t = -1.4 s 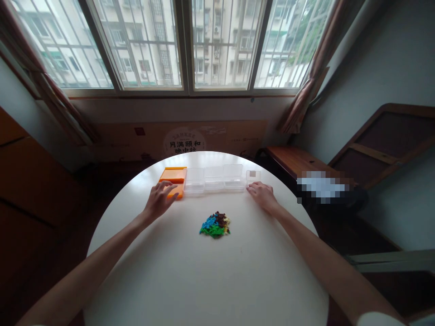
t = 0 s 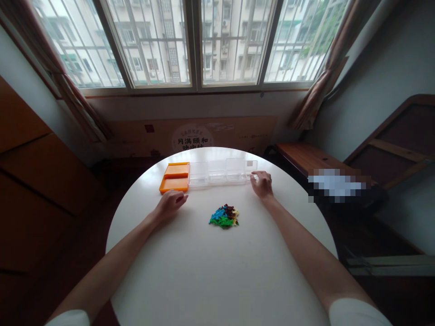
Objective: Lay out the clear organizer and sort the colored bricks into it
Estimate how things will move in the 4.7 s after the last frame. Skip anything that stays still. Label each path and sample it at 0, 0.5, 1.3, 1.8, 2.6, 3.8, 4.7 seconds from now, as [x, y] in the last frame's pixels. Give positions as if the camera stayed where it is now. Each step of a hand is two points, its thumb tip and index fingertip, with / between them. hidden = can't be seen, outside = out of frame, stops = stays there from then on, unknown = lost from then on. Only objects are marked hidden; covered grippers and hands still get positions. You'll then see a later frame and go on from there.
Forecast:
pile of colored bricks: [224, 216] [224, 216] [224, 216] [222, 219] [222, 218] [210, 200] [213, 203]
left hand: [186, 197]/[180, 205] [189, 201]/[180, 207] [196, 203]/[189, 208] [203, 210]/[202, 211] [205, 213]/[205, 208] [201, 199]/[200, 190] [202, 208]/[207, 201]
right hand: [252, 176]/[251, 174] [243, 184]/[240, 181] [234, 210]/[230, 211] [227, 214]/[223, 214] [226, 227]/[226, 219] [201, 207]/[204, 195] [218, 205]/[216, 204]

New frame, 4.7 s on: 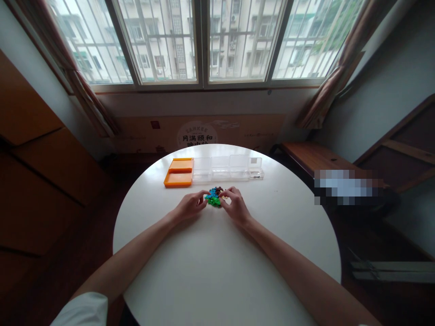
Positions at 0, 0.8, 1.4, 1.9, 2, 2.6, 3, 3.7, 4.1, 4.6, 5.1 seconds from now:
left hand: [205, 201]/[210, 195] [205, 202]/[210, 196] [211, 203]/[212, 196] [211, 204]/[211, 204] stops
right hand: [221, 199]/[219, 198] [218, 204]/[219, 202] stops

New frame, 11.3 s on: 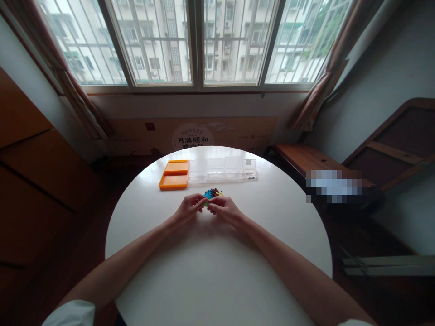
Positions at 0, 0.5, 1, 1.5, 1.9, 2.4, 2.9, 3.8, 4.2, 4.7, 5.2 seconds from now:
small green brick: [207, 203] [206, 201] [205, 200] [188, 181] [190, 182] [198, 177] stops
left hand: [207, 201]/[208, 203] [207, 200]/[206, 206] [206, 199]/[205, 205] [187, 182]/[187, 183] [188, 182]/[189, 183] [195, 175]/[194, 173] [203, 196]/[204, 192] [203, 201]/[203, 202] [206, 202]/[203, 204] [209, 203]/[209, 209] [210, 205]/[208, 208]
right hand: [209, 206]/[206, 205] [210, 203]/[208, 205] [210, 202]/[208, 204] [209, 202]/[208, 204] [209, 202]/[208, 204] [209, 204]/[208, 205] [221, 196]/[217, 195] [212, 202]/[211, 202] [215, 198]/[214, 198] [211, 202]/[212, 201] [210, 204]/[212, 203]

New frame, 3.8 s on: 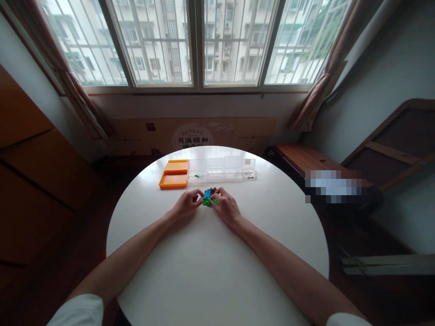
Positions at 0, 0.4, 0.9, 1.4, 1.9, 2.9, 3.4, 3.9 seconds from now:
left hand: [202, 200]/[202, 200] [205, 200]/[202, 203] [208, 202]/[208, 207] [209, 203]/[207, 206] [209, 204]/[206, 208] [210, 204]/[210, 207] [210, 203]/[207, 205] [209, 202]/[208, 204]

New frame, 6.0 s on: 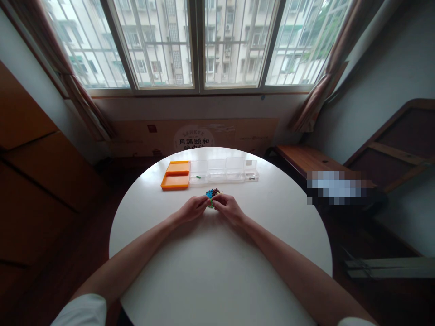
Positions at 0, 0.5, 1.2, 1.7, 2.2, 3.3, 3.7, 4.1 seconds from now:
small green brick: [210, 201] [210, 201] [211, 201] [210, 202] [210, 201] [210, 201] [202, 191] [196, 187]
left hand: [210, 202]/[209, 208] [210, 202]/[209, 208] [211, 204]/[209, 209] [211, 204]/[209, 209] [211, 204]/[210, 209] [212, 204]/[210, 208] [202, 190]/[204, 196] [197, 185]/[197, 190]

